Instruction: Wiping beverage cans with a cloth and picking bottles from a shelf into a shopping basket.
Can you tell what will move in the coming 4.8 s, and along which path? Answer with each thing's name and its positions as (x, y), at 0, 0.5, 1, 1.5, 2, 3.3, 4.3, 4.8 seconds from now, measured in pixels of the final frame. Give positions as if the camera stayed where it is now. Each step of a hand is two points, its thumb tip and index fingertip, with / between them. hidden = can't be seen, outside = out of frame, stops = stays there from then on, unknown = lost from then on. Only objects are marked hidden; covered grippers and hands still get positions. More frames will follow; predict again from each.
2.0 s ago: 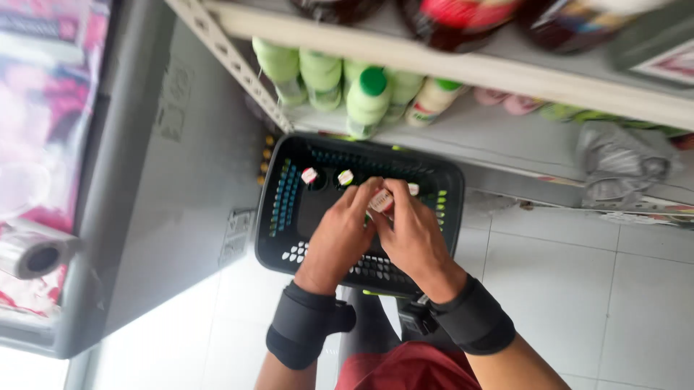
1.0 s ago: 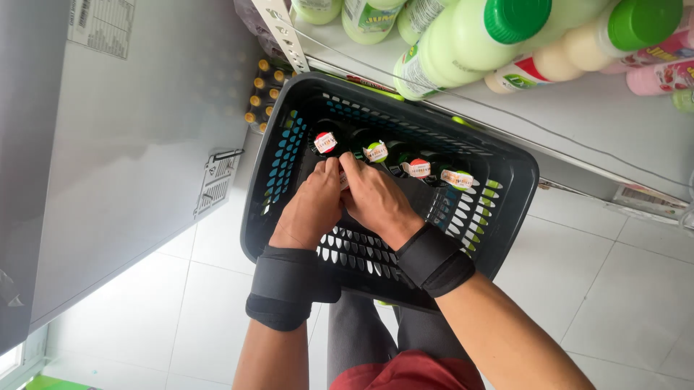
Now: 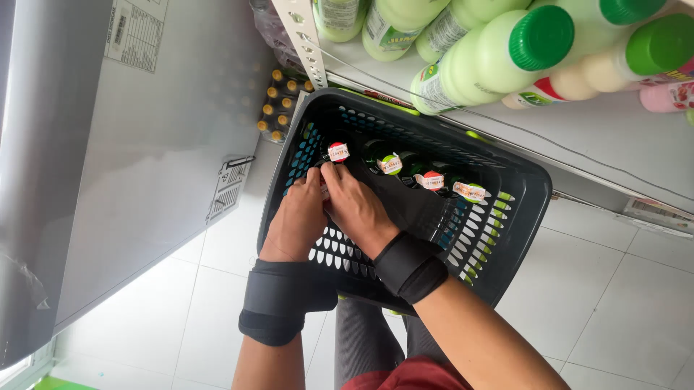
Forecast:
green soju bottle with purple cap: hidden hidden outside outside hidden hidden (388, 205) (377, 199)
left hand: (318, 198)/(318, 180) (334, 197)/(332, 178) outside unknown
right hand: (324, 195)/(325, 172) (357, 199)/(362, 180) outside unknown

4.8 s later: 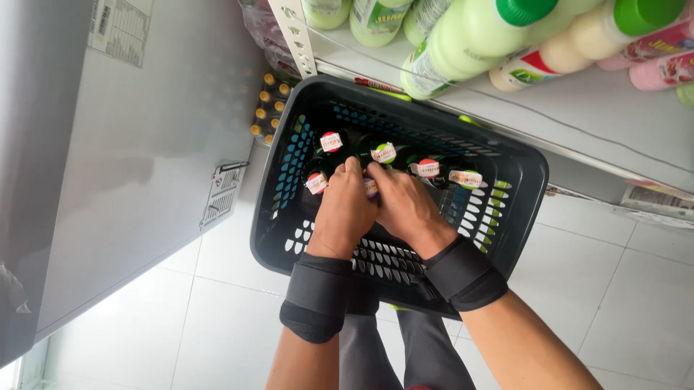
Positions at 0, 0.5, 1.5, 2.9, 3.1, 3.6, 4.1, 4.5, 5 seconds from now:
left hand: (371, 193)/(359, 175) (363, 187)/(352, 169) (363, 185)/(351, 170) outside unknown
right hand: (369, 199)/(369, 178) (365, 192)/(362, 172) (363, 185)/(357, 165) outside unknown

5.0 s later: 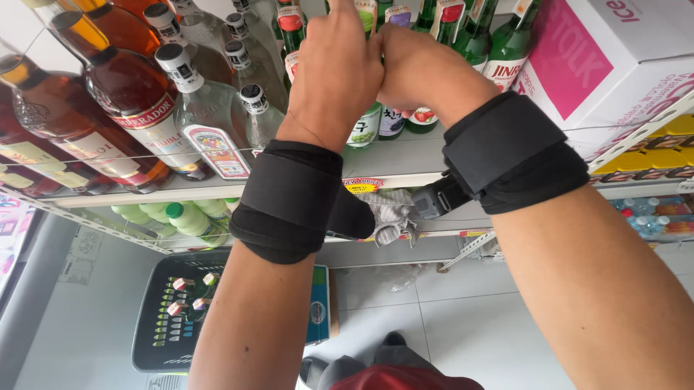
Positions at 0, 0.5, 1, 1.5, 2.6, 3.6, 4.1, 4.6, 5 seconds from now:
green soju bottle with lime cap: (367, 87) (405, 78) (377, 70) (212, 272) (239, 302) (244, 307) (241, 307) stops
left hand: (374, 40)/(343, 14) (408, 14)/(405, 13) (358, 88)/(326, 62) (211, 262)/(192, 246) (240, 309)/(237, 296) (246, 307)/(243, 302) (247, 285)/(244, 278) (290, 242)/(283, 237) (408, 167)/(400, 155)
right hand: (378, 86)/(386, 78) (394, 71)/(398, 46) (372, 146)/(388, 112) (219, 275)/(223, 262) (235, 300)/(236, 300) (244, 306)/(244, 304) (248, 284)/(249, 285) (299, 248)/(299, 246) (412, 147)/(404, 135)

